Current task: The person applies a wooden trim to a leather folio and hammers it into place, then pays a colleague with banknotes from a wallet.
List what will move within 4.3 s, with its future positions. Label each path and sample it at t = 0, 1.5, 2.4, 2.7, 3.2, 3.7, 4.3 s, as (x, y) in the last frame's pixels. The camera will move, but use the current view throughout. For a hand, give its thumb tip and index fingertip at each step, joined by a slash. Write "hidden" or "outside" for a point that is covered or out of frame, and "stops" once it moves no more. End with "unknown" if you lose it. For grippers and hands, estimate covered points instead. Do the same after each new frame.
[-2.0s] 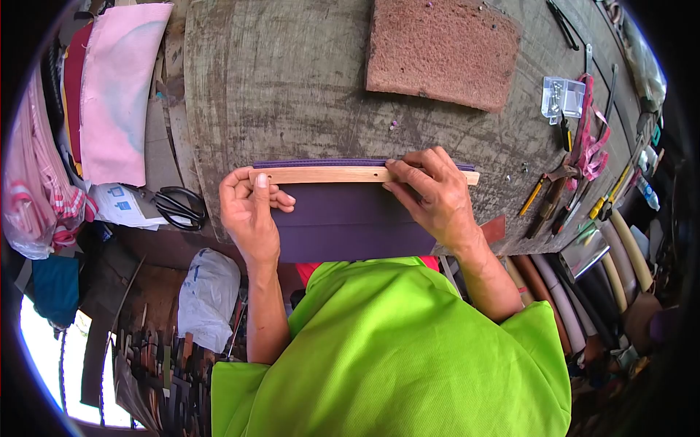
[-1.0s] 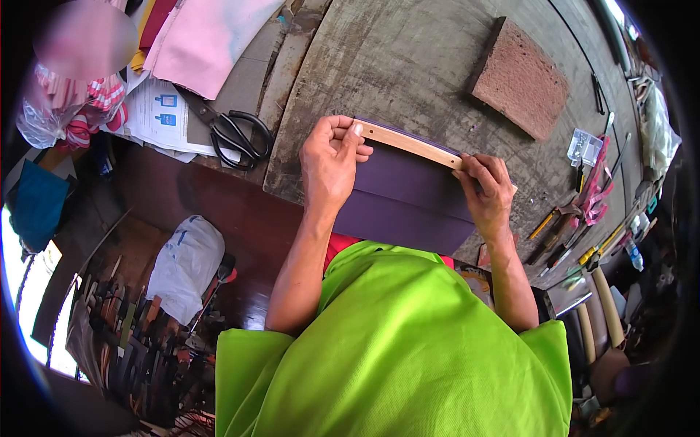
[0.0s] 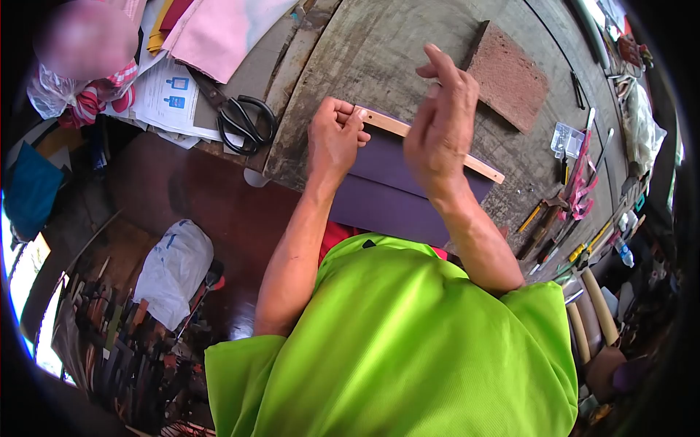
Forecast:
light wooden trim strip: (432, 142) (437, 145) (442, 149) (448, 151) (452, 152) (457, 155) (460, 156)
purple leather folio: (399, 188) (399, 193) (405, 197) (428, 199) (437, 201) (448, 203) (450, 202)
left hand: (361, 109)/(356, 112) (362, 110)/(354, 113) (363, 108)/(355, 113) (362, 114)/(345, 95) (448, 156)/(448, 140) (488, 185)/(502, 172) (494, 179)/(497, 167)
right hand: (417, 97)/(421, 54) (390, 90)/(391, 71) (383, 132)/(386, 114) (502, 168)/(517, 152) (508, 186)/(502, 177) stops

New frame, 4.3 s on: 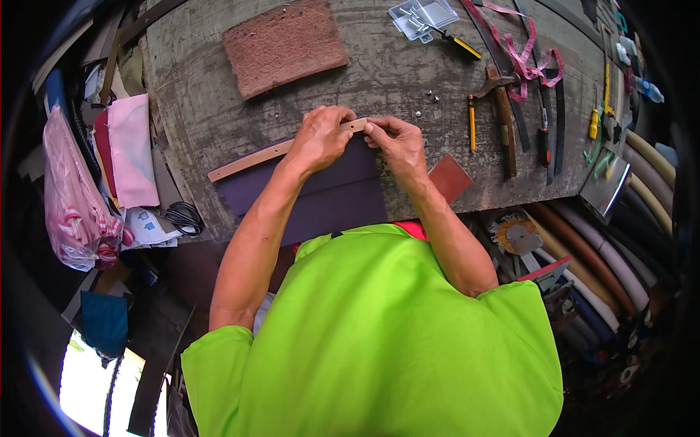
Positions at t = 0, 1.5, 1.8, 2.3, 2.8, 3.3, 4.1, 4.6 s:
light wooden trim strip: (287, 146) (283, 147) (281, 148) (279, 150) (285, 147) (275, 152) (267, 156) (267, 156)
purple leather folio: (311, 188) (307, 187) (306, 188) (300, 190) (307, 190) (297, 199) (283, 206) (284, 206)
wooden-handled claw hammer: (503, 113) (503, 113) (503, 113) (503, 113) (503, 104) (408, 160) (299, 177) (299, 174)
left hand: (348, 132)/(348, 117) (339, 137)/(339, 119) (338, 137)/(339, 120) (337, 137)/(336, 121) (270, 155)/(261, 138) (268, 160)/(264, 147) stops
right hand: (369, 125)/(364, 122) (363, 120)/(364, 117) (365, 115)/(369, 107) (378, 67)/(372, 50) (500, 120)/(513, 111) (400, 176)/(401, 144) (302, 195)/(287, 171) (299, 194)/(285, 168)

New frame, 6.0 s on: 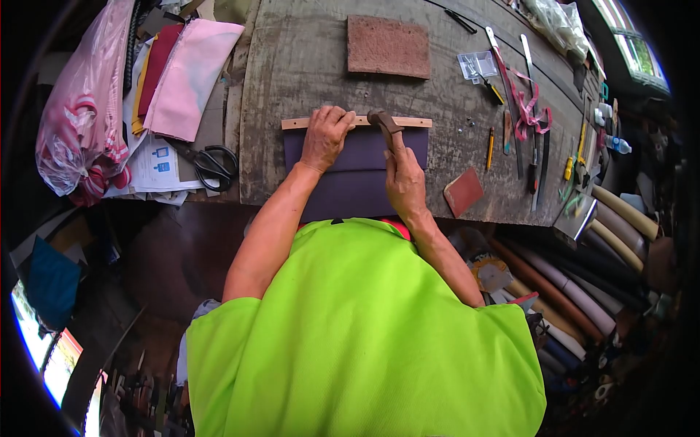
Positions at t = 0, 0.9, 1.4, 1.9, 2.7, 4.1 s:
wooden-handled claw hammer: (395, 140) (345, 133) (317, 137) (317, 141) (313, 144) (463, 150)
left hand: (351, 124)/(354, 112) (334, 133)/(332, 113) (286, 128)/(286, 117) (287, 131)/(286, 119) (286, 133)/(285, 120) (387, 134)/(393, 113)
right hand: (387, 155)/(395, 126) (352, 150)/(350, 114) (327, 150)/(321, 117) (326, 153)/(320, 120) (327, 158)/(319, 125) (453, 165)/(465, 146)

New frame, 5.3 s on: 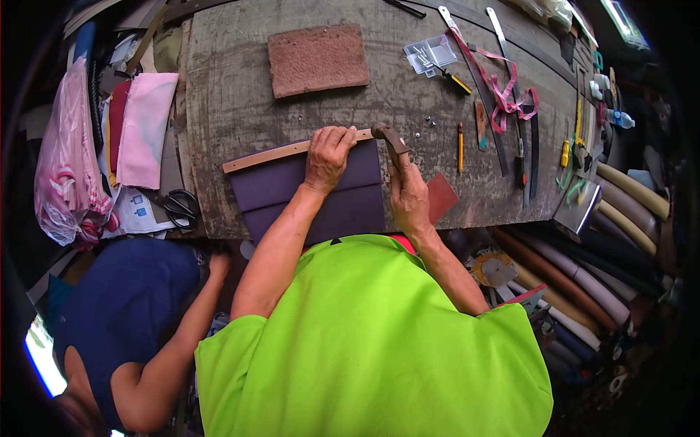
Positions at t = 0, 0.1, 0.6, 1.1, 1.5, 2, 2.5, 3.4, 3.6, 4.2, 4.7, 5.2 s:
light wooden trim strip: (301, 146) (300, 146) (294, 149) (287, 151) (277, 155) (274, 156) (270, 155) (270, 146) (265, 156) (257, 203) (261, 205) (268, 151)
purple leather folio: (317, 193) (316, 193) (306, 198) (295, 201) (282, 206) (278, 207) (273, 206) (258, 195) (245, 198) (252, 201) (256, 201) (248, 187)
wooden-handled claw hammer: (399, 156) (396, 157) (356, 163) (329, 166) (269, 169) (263, 171) (272, 173) (254, 82) stops
left hand: (353, 143)/(355, 128) (353, 142)/(355, 128) (272, 159)/(271, 146) (269, 159)/(270, 146) (227, 172)/(222, 161) (227, 174)/(222, 163) (224, 174)/(221, 162) (223, 169)/(222, 158) (220, 180)/(221, 164) (218, 234)/(216, 211) (217, 241)/(216, 218) (217, 175)/(223, 162)
right hand: (392, 173)/(400, 141) (390, 171)/(398, 141) (350, 183)/(349, 151) (317, 188)/(311, 158) (262, 191)/(243, 163) (255, 197)/(237, 170) (263, 196)/(248, 169) (244, 168)/(235, 154) (241, 183)/(230, 163) (228, 230)/(225, 206) (234, 235)/(228, 211) (242, 178)/(230, 160)

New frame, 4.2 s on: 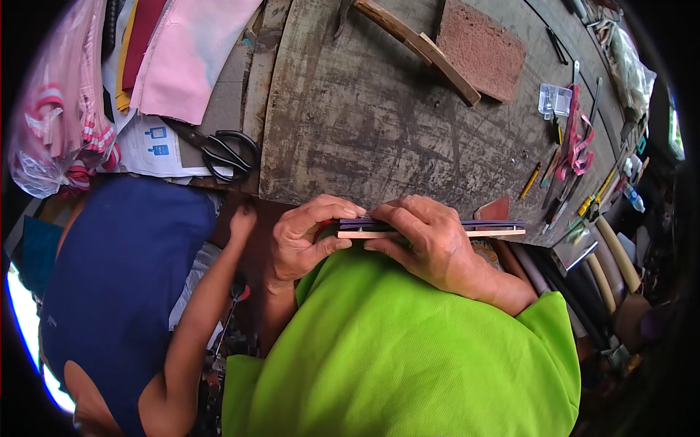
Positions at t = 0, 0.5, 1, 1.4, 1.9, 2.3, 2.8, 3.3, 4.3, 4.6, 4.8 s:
light wooden trim strip: (437, 234) (442, 238) (448, 164) (446, 145) (443, 137) (441, 140) (444, 139) (446, 136) (447, 140) (448, 145) (445, 146)
purple leather folio: (427, 226) (432, 228) (407, 195) (409, 189) (410, 188) (404, 192) (406, 190) (407, 188) (403, 192) (404, 194) (408, 198)
left hand: (352, 245)/(352, 214) (355, 257)/(357, 227) (359, 159)/(364, 139) (348, 119)/(368, 114) (354, 124)/(367, 104) (360, 119)/(364, 99) (361, 113)/(367, 98) (362, 105)/(366, 95) (365, 103)/(369, 94) (373, 111)/(372, 101) (368, 110)/(368, 100)
right hand: (375, 247)/(379, 217) (380, 253)/(386, 227) (389, 173)/(387, 147) (381, 143)/(386, 127) (383, 134)/(388, 120) (375, 130)/(388, 116) (373, 122)/(379, 110) (370, 112)/(379, 101) (381, 119)/(375, 107) (386, 125)/(381, 113) (380, 142)/(379, 121)

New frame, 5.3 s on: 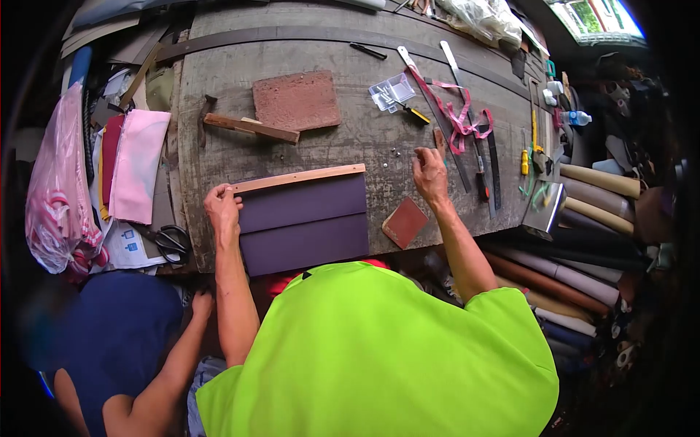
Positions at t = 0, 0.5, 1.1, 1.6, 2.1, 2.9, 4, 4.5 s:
light wooden trim strip: (296, 177) (299, 177) (301, 211) (318, 218) (324, 224) (325, 229) (343, 232) (350, 201)
purple leather folio: (303, 222) (313, 221) (283, 228) (273, 209) (276, 221) (280, 227) (287, 231) (307, 197)
black and yellow screwdriver: (415, 113) (415, 113) (415, 113) (374, 151) (324, 187) (331, 193) (356, 201) (373, 196)
left hand: (228, 186)/(229, 184) (235, 178)/(228, 175) (270, 174)/(256, 178) (298, 201)/(285, 197) (316, 210)/(309, 207) (332, 220)/(329, 216) (350, 224)/(349, 226) (357, 200)/(348, 197)
right hand: (414, 160)/(416, 150) (363, 182)/(361, 171) (390, 168)/(392, 154) (385, 150)/(371, 134) (340, 183)/(313, 183) (344, 187)/(319, 192) (365, 208)/(339, 213) (375, 206)/(357, 183)

